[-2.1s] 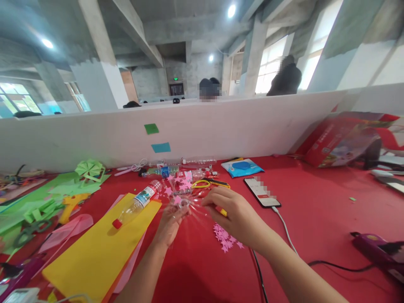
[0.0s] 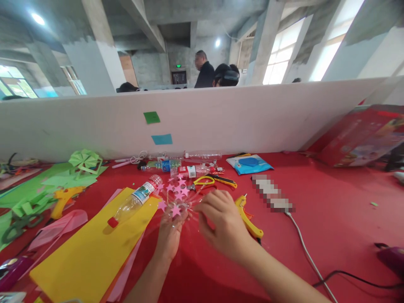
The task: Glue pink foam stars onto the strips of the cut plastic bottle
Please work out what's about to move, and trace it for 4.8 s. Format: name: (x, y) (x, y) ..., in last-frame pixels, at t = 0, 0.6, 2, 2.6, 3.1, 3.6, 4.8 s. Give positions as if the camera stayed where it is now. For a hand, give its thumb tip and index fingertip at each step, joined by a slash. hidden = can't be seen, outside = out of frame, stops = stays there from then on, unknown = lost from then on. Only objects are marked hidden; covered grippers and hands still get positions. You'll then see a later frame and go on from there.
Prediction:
left hand: (187, 211)/(181, 206) (183, 212)/(182, 207) (194, 218)/(190, 212) (190, 216)/(189, 210) unknown
right hand: (204, 212)/(194, 216) (215, 205)/(209, 208) (198, 217)/(190, 223) (193, 224)/(184, 216) (196, 223)/(185, 225) (192, 222)/(186, 211) (210, 225)/(202, 227)

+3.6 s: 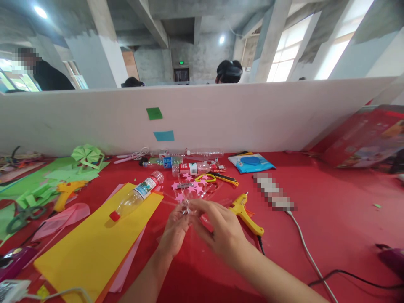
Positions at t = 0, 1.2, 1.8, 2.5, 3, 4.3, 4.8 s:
left hand: (194, 211)/(193, 205) (185, 208)/(184, 204) (188, 210)/(187, 205) (190, 211)/(188, 205) (191, 212)/(190, 204) (191, 212)/(190, 207) (190, 211)/(187, 208)
right hand: (194, 217)/(188, 206) (213, 220)/(204, 222) (201, 216)/(195, 226) (199, 214)/(191, 205) (202, 214)/(196, 222) (216, 205)/(207, 205) (196, 215)/(199, 223)

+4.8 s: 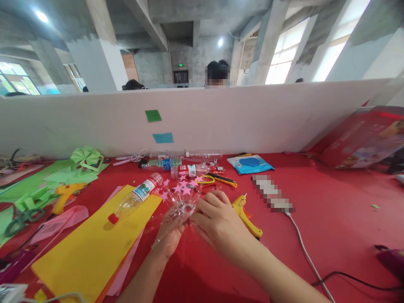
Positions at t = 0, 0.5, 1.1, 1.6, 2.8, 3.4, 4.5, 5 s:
clear plastic bottle top cut into strips with pink stars: (188, 209) (188, 213) (188, 210) (188, 210) (187, 207) (183, 205) (187, 219) (187, 220)
right hand: (194, 217)/(197, 225) (197, 210)/(202, 222) (194, 214)/(195, 222) (195, 213)/(197, 222) (207, 215)/(205, 225) (210, 201)/(211, 183) (198, 211)/(198, 206) (230, 216)/(226, 216)

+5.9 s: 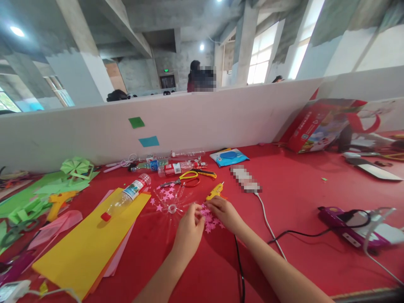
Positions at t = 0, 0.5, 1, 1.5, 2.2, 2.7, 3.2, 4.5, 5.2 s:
yellow hot glue gun with black cord: (216, 193) (216, 193) (214, 193) (212, 203) (206, 227) (213, 211) (215, 217) (212, 217) (216, 198)
small pink foam star: (203, 207) (204, 211) hidden hidden hidden hidden (186, 205) (186, 204) (190, 209)
left hand: (202, 216)/(203, 214) (203, 212)/(204, 216) (200, 222)/(205, 226) (201, 219)/(201, 225) (203, 219)/(204, 228) (204, 222)/(205, 229) (185, 208)/(187, 215) (186, 211)/(188, 215) (190, 212)/(189, 221)
right hand: (208, 206)/(204, 210) (208, 206)/(205, 205) (220, 200)/(219, 196) unknown

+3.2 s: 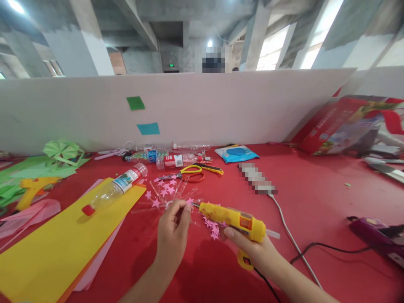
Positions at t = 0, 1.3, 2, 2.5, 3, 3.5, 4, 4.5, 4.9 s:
yellow hot glue gun with black cord: (234, 221) (232, 221) (224, 196) (214, 199) stops
small pink foam star: (190, 202) (190, 201) (197, 208) (187, 227) (171, 207) (180, 213) (180, 212) (179, 211) (178, 210)
left hand: (189, 205)/(190, 215) (190, 209)/(193, 215) (196, 212)/(194, 223) (188, 223)/(184, 235) (171, 211)/(172, 203) (176, 218)/(180, 211) (177, 216)/(181, 214) (179, 214)/(181, 216) (179, 211)/(180, 216)
right hand: (225, 230)/(223, 231) (218, 226)/(218, 232) (232, 206)/(229, 201) (196, 225)/(191, 228) (189, 203)/(187, 208) (188, 215)/(185, 223) (185, 212)/(184, 216) (182, 210)/(185, 212) (182, 210)/(184, 211)

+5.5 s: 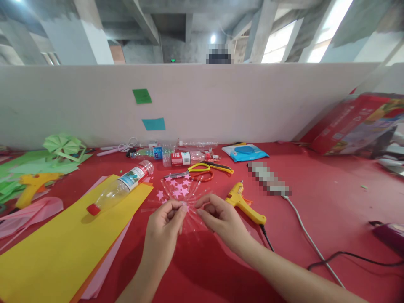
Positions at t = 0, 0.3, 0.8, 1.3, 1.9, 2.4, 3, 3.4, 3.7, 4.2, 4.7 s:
clear plastic bottle top cut into strips with pink stars: (183, 205) (184, 205) (183, 207) (184, 208) (183, 208) (180, 209) (178, 211) stops
left hand: (188, 204)/(185, 214) (186, 202)/(182, 217) (185, 201)/(184, 215) (191, 208)/(190, 218) (183, 209)/(186, 208) (174, 204)/(173, 214) (144, 191)/(145, 211) (160, 198)/(157, 205) (162, 205)/(164, 216) (154, 193)/(146, 188) (155, 193)/(152, 190)
right hand: (198, 211)/(197, 210) (199, 211)/(197, 213) (198, 214)/(194, 215) (195, 211)/(195, 215) (196, 209)/(195, 213) (197, 212)/(189, 202) (203, 211)/(193, 203) (206, 206)/(202, 205) (206, 205)/(204, 212) (200, 207)/(194, 208) (184, 209)/(181, 207)

